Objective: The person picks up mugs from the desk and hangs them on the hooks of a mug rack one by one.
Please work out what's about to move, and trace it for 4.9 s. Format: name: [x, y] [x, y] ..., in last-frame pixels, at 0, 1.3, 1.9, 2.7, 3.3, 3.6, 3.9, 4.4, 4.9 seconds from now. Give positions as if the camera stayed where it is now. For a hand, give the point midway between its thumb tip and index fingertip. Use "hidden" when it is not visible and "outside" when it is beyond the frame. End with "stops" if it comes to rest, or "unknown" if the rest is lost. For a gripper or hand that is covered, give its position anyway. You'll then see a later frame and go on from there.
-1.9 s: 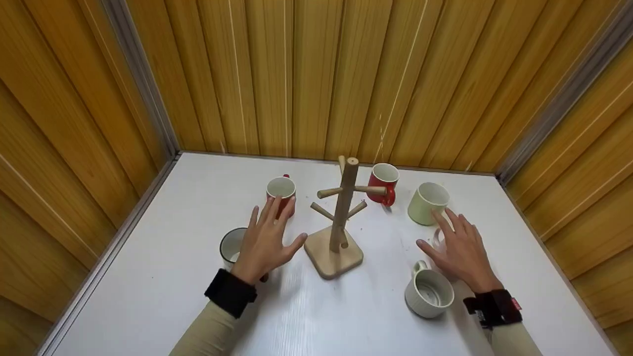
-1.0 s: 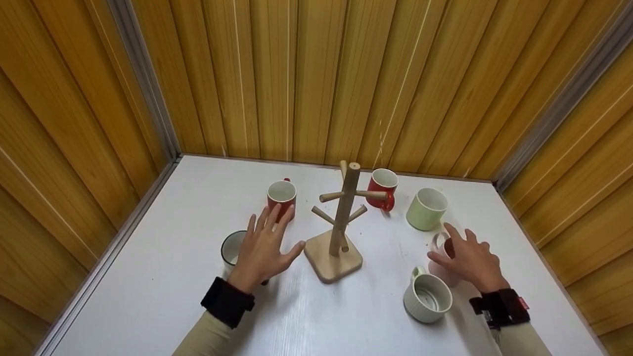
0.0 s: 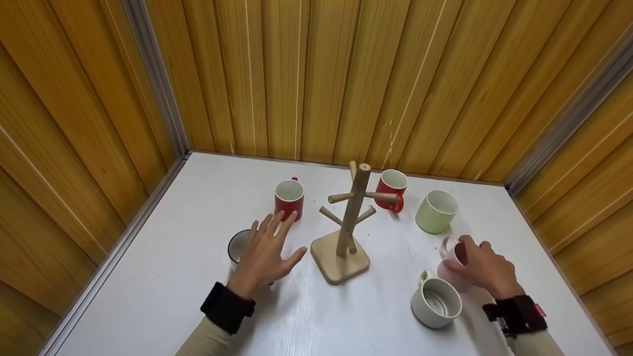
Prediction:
pink mug: [454, 263] [449, 242] [426, 255] [383, 270] [364, 275] [360, 277] stops
left hand: [305, 235] [325, 240] [344, 254] [361, 272] [360, 275] [360, 277] [359, 280] stops
right hand: [459, 255] [457, 234] [435, 250] [391, 268] [377, 274] stops

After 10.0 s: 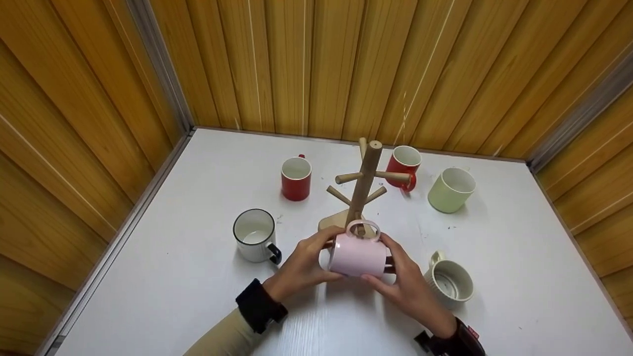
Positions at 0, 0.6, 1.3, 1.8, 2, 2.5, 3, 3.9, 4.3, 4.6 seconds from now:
left hand: [352, 257] [352, 256] [351, 255] [351, 254] [351, 254] [348, 250] [347, 247] stops
right hand: [376, 257] [376, 257] [374, 255] [373, 254] [372, 253] [370, 250] stops

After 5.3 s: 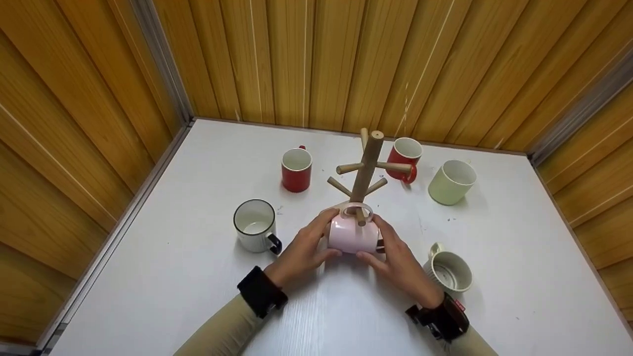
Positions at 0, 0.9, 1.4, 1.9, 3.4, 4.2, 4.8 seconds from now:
left hand: [346, 235] [349, 236] [350, 234] [351, 233] [337, 212] [331, 192] [335, 190]
right hand: [370, 237] [372, 236] [373, 235] [373, 236] [375, 232] [376, 218] [367, 208]

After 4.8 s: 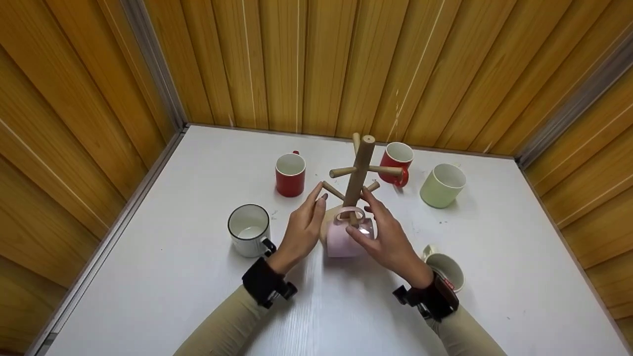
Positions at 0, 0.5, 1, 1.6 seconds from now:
right hand: [360, 211] [361, 208] [365, 204] [372, 196]

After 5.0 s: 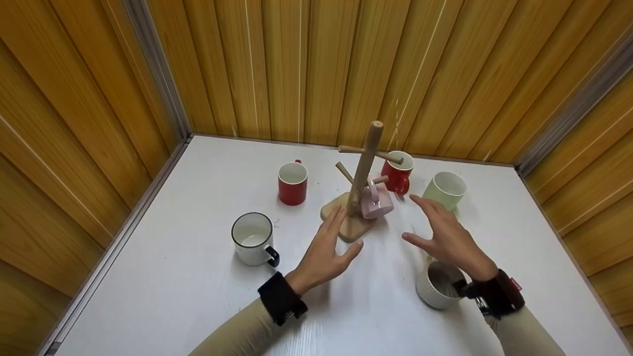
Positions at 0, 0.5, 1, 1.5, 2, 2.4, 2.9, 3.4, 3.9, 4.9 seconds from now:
cream ribbed mug: [438, 286] [438, 286] [438, 286] [434, 283] [433, 283] [432, 283] [432, 282] [429, 278] [421, 266] [389, 245]
left hand: [359, 228] [357, 226] [354, 226] [355, 229] [357, 231] [356, 232] [356, 232] [358, 234] [362, 241] [371, 243]
right hand: [412, 219] [418, 262] [422, 274] [425, 276] [426, 280] [426, 281] [427, 280] [425, 276] [418, 261] [389, 245]

